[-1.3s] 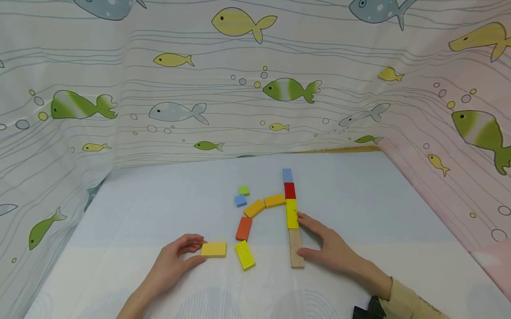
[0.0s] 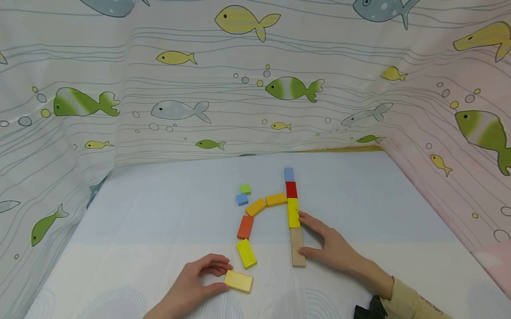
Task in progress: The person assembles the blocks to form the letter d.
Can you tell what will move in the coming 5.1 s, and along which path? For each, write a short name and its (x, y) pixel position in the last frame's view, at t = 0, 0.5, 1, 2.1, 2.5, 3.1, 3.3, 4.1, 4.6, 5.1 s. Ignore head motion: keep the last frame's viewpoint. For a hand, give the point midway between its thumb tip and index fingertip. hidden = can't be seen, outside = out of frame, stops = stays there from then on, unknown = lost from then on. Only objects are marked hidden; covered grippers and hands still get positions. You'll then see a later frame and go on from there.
pale yellow rectangular block: (239, 281) (248, 283) (255, 281) (260, 278) (261, 277) stops
left hand: (224, 275) (235, 278) (241, 276) (246, 274) stops

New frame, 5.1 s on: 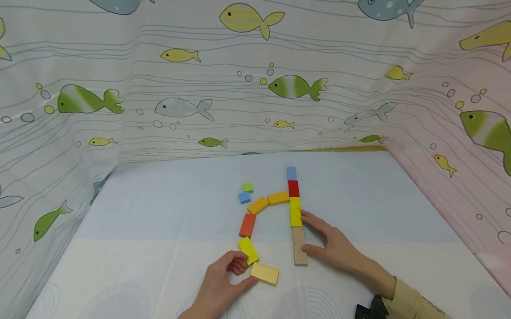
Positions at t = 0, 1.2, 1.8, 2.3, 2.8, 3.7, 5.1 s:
small blue square block: (244, 198) (244, 198) (244, 198) (244, 198) (244, 197) (236, 205) (231, 229)
left hand: (249, 271) (223, 221) (228, 205) (233, 198) (237, 197) (229, 206) (223, 230)

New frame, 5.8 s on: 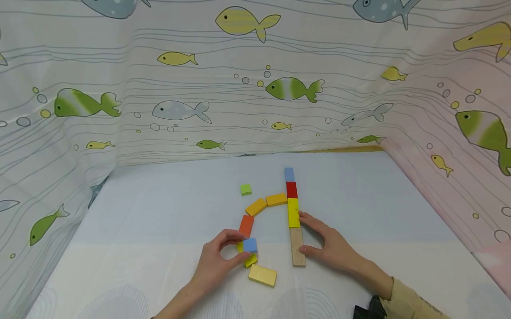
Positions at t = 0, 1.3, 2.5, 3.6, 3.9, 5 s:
small blue square block: (250, 245) (285, 272) (285, 277) stops
left hand: (243, 248) (279, 274) (279, 279) (279, 278) (279, 277) (245, 227)

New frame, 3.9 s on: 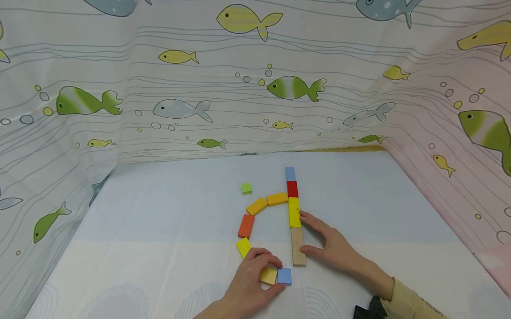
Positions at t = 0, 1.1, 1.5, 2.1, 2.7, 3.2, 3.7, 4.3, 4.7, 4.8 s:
small green square block: (247, 189) (247, 189) (247, 189) (247, 189) (247, 187) (247, 188) (245, 194) (241, 205) (242, 214) (243, 215)
left hand: (279, 277) (246, 226) (236, 208) (236, 193) (239, 189) (239, 189) (237, 196) (233, 207) (233, 216) (233, 217)

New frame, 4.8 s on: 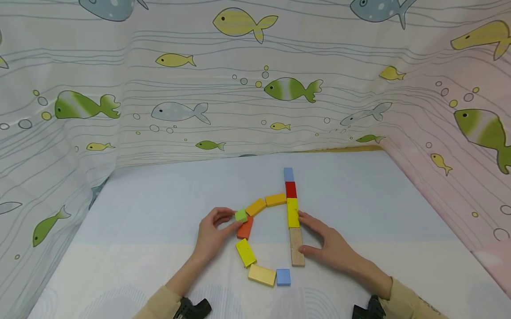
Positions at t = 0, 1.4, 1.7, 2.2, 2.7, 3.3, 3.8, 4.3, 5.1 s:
small green square block: (241, 216) (270, 248) (279, 255) (290, 264) (299, 273) stops
left hand: (232, 219) (262, 251) (272, 258) (283, 267) (293, 275) stops

